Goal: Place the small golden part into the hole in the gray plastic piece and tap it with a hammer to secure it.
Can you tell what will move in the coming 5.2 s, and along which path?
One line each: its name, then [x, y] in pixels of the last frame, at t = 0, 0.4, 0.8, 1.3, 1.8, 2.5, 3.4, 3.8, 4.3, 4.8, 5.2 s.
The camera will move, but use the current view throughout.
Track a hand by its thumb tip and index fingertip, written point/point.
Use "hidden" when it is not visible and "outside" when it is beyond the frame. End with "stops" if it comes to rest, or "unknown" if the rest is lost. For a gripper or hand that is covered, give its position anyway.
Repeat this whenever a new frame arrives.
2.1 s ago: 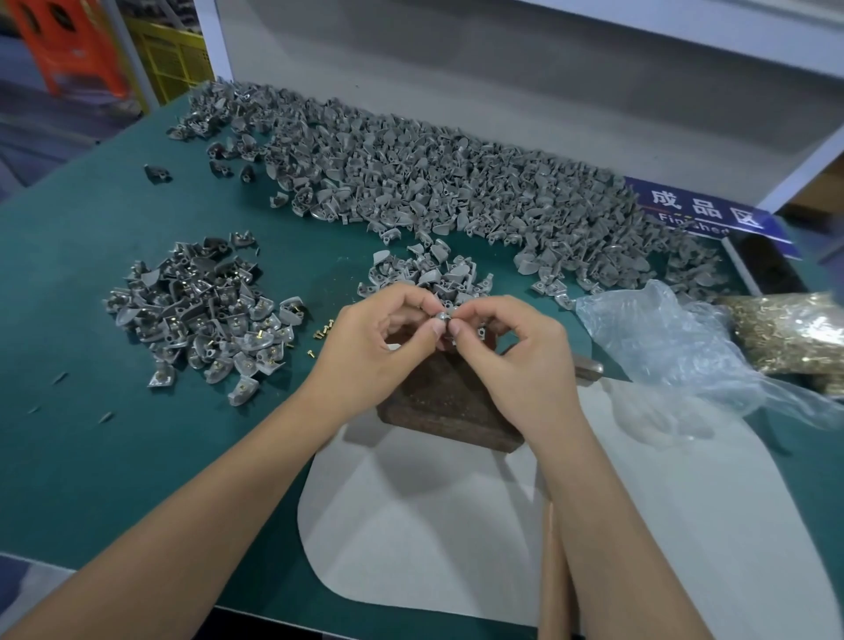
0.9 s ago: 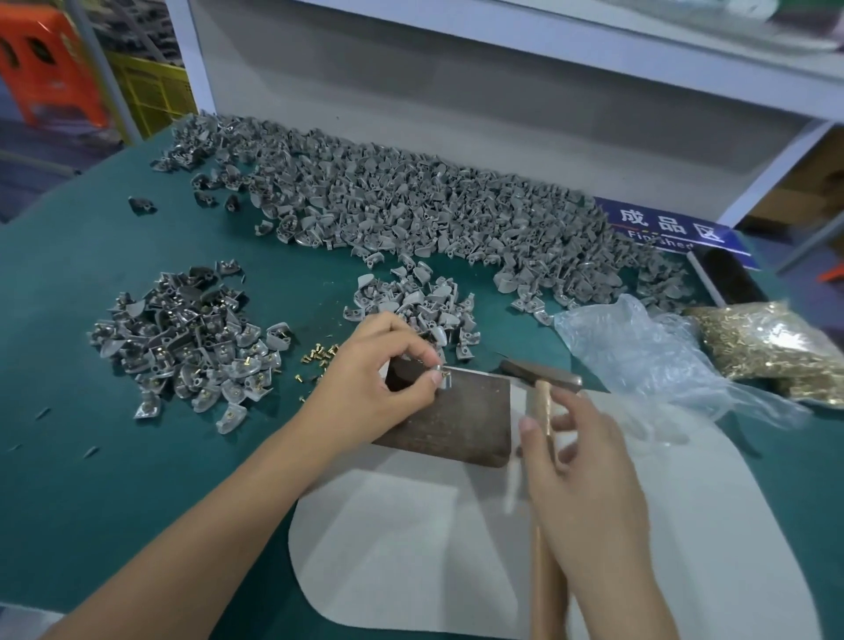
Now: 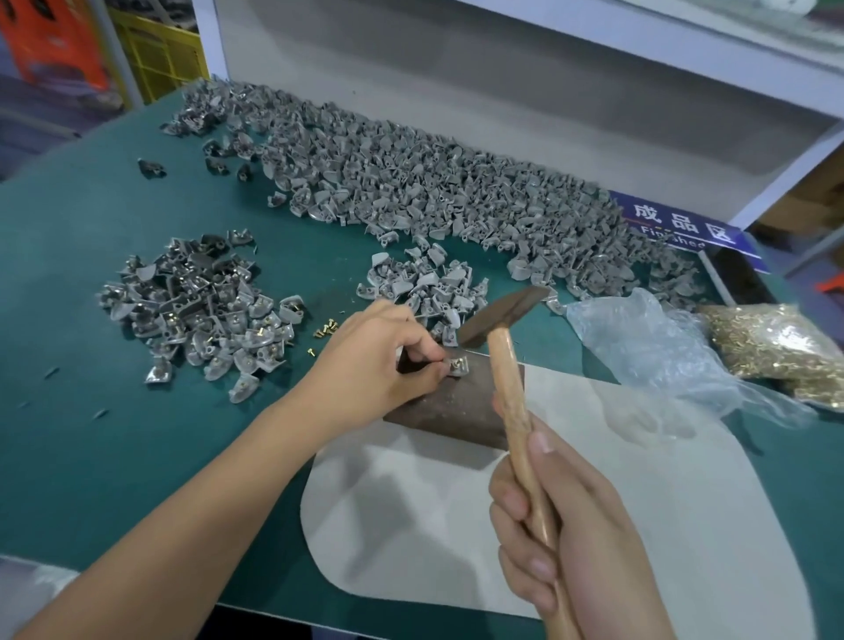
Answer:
wooden-handled hammer: [518, 429] [514, 428] [528, 434] [523, 435] [527, 437] [506, 445] [551, 431] [562, 422] [550, 433] [517, 445] [519, 444]
right hand: [532, 435]/[485, 401] [512, 426]/[479, 410] [533, 439]/[490, 422] [534, 451]/[497, 405] [527, 449]/[507, 400] [516, 451]/[490, 407] [559, 431]/[520, 396] [572, 430]/[525, 396] [550, 431]/[519, 399] [517, 443]/[490, 416] [534, 456]/[485, 416]

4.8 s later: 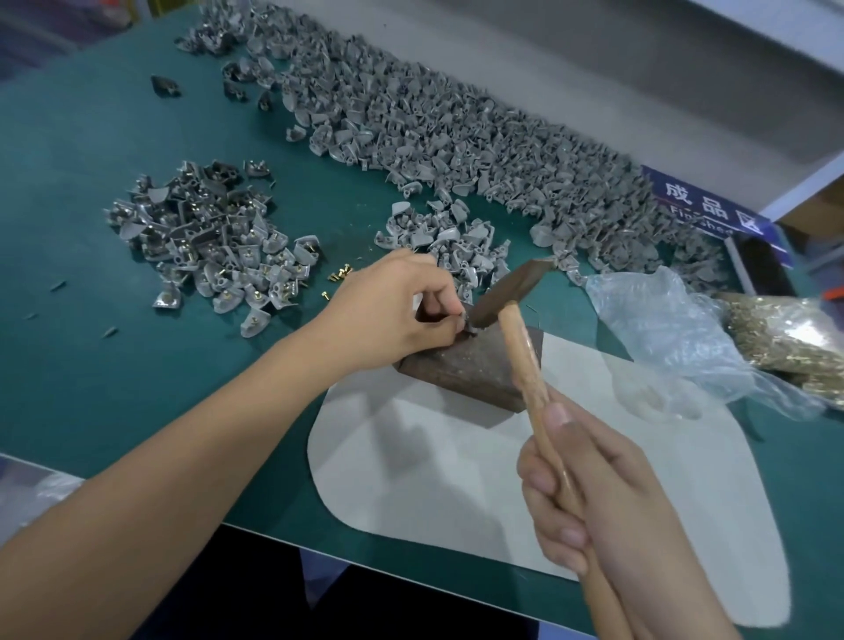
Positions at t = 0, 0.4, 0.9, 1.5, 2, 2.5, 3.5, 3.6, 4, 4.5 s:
wooden-handled hammer: [537, 400] [538, 399] [563, 391] [549, 399] [569, 388] [594, 381] [545, 404] [544, 405] [580, 387] [576, 392]
right hand: [537, 398]/[509, 371] [554, 411]/[504, 371] [569, 391]/[524, 367] [557, 391]/[524, 369] [572, 389]/[533, 367] [600, 382]/[556, 344] [555, 397]/[525, 411] [556, 397]/[521, 405] [588, 405]/[547, 344] [575, 407]/[531, 360]

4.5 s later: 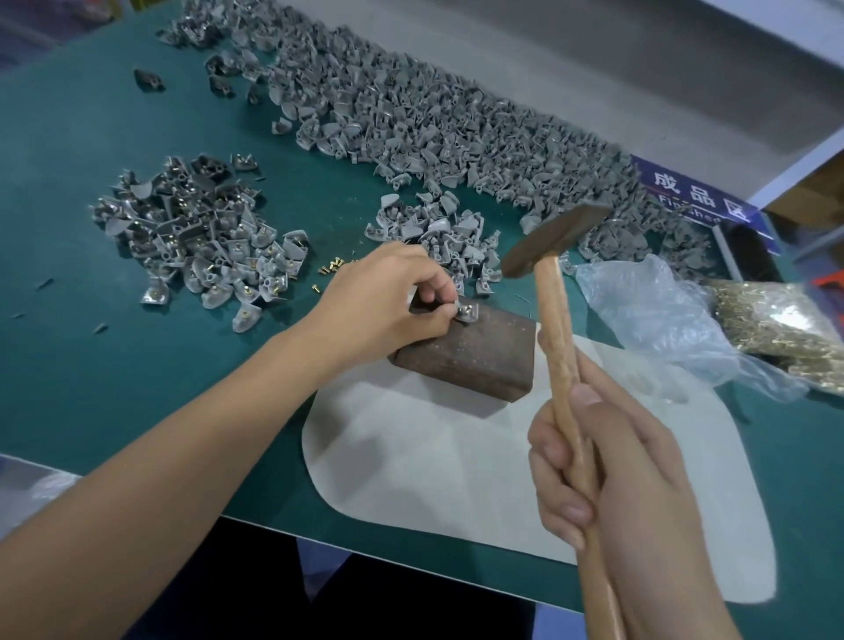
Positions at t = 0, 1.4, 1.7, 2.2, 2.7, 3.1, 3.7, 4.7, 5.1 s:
wooden-handled hammer: [564, 376] [548, 382] [565, 377] [574, 372] [531, 397] [522, 395] [520, 397] [583, 416] [543, 532]
gray plastic piece: [467, 311] [467, 312] [466, 312] [467, 312] [462, 313] [461, 314] [463, 315] [466, 311] [358, 263]
left hand: [454, 308]/[452, 305] [452, 308]/[450, 306] [453, 309]/[451, 307] [451, 310]/[450, 306] [450, 310]/[449, 306] [451, 308]/[450, 305] [449, 309]/[450, 305] [452, 307]/[450, 304] [345, 261]/[339, 260]
right hand: [563, 390]/[520, 346] [544, 397]/[503, 349] [571, 392]/[522, 340] [566, 390]/[524, 332] [525, 400]/[487, 365] [531, 406]/[483, 364] [528, 414]/[484, 361] [575, 405]/[561, 397] [499, 327]/[491, 315]

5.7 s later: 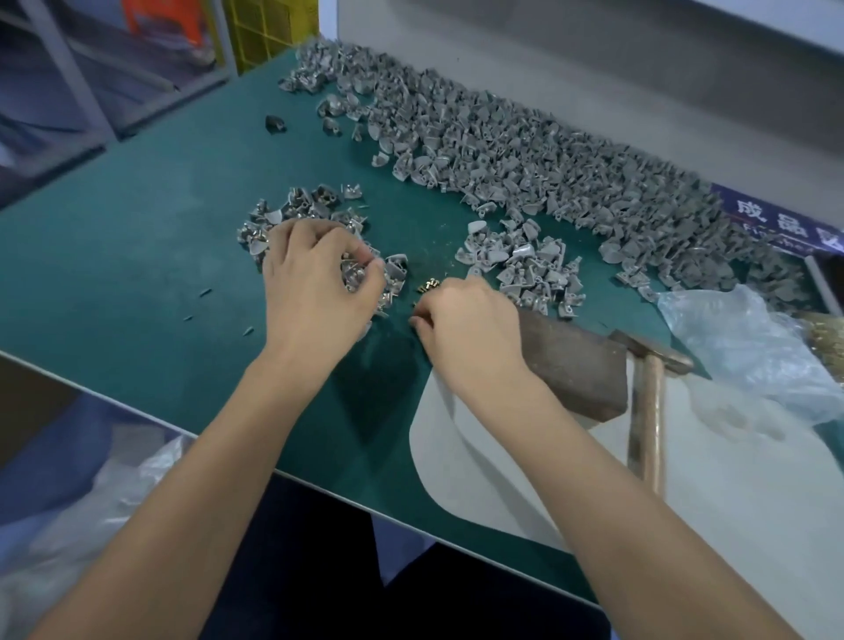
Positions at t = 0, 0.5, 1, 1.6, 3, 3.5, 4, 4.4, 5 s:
wooden-handled hammer: [648, 435] [648, 435] [648, 435] [648, 435] [648, 435] [648, 435] [648, 435] [648, 435] [689, 446]
gray plastic piece: hidden hidden [531, 261] [552, 285] [561, 302] [558, 313] [559, 313] [558, 311] [555, 331]
left hand: [375, 261]/[366, 263] [497, 272]/[478, 257] [526, 267]/[531, 261] [551, 295]/[561, 267] [549, 304]/[551, 295] [546, 315]/[551, 304] [551, 318]/[551, 308] [551, 314]/[553, 306] [542, 330]/[538, 327]
right hand: [412, 310]/[419, 311] [570, 332]/[580, 357] [583, 317]/[565, 314] [577, 301]/[578, 281] [575, 316]/[573, 309] [578, 320]/[574, 316] [570, 321]/[567, 319] [572, 315]/[568, 313] [672, 415]/[662, 416]

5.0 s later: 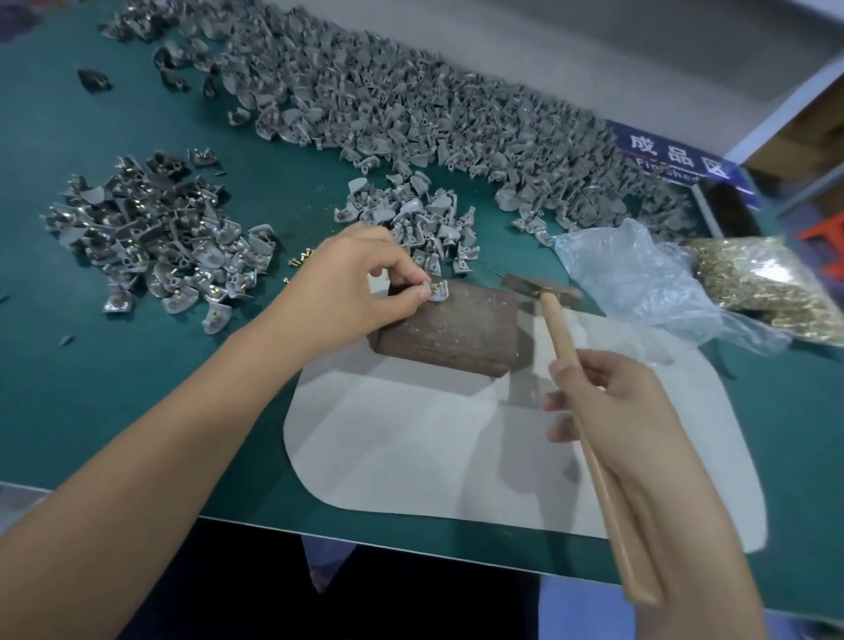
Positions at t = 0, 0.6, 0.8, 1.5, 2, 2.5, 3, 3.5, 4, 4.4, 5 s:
wooden-handled hammer: [575, 389] [511, 353] [505, 365] [491, 365] [507, 370] [507, 375] [518, 366] [502, 378] [494, 375] [488, 378] [516, 364]
right hand: [563, 359]/[556, 361] [530, 351]/[493, 388] [521, 367]/[505, 432] [515, 369]/[498, 428] [514, 378]/[481, 386] [527, 377]/[476, 343] [536, 378]/[481, 349] [516, 391]/[472, 350] [511, 390]/[466, 347] [506, 392]/[463, 350] [525, 384]/[481, 336]

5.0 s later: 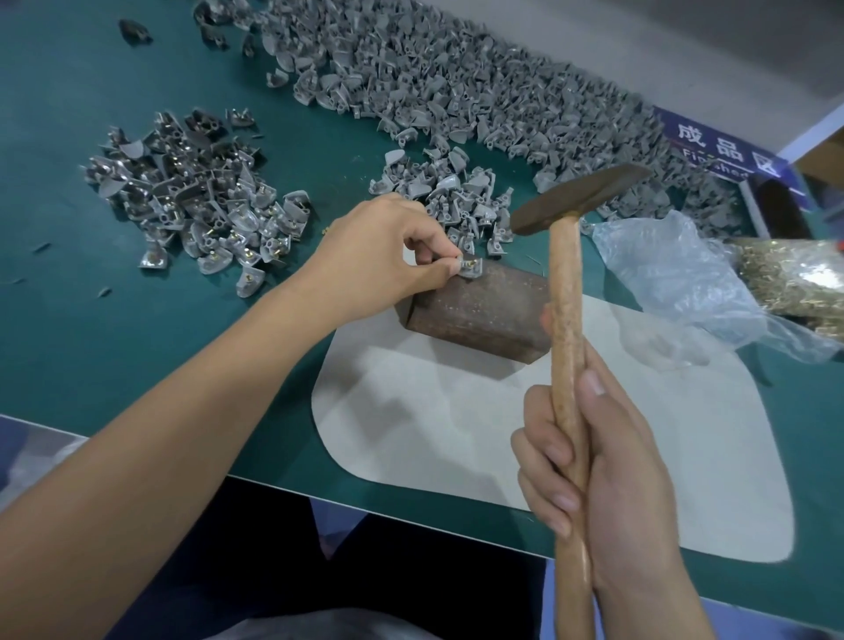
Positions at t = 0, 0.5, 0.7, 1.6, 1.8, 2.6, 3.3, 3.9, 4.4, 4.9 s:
wooden-handled hammer: [568, 346] [587, 339] [542, 360] [579, 341] [533, 355] [529, 357] [530, 361] [534, 369] [553, 352] [535, 354]
right hand: [567, 370]/[524, 318] [589, 366]/[542, 307] [548, 366]/[503, 339] [580, 358]/[536, 309] [544, 371]/[504, 321] [535, 376]/[495, 331] [532, 374]/[496, 337] [541, 385]/[494, 348] [554, 378]/[511, 323] [538, 372]/[505, 318]

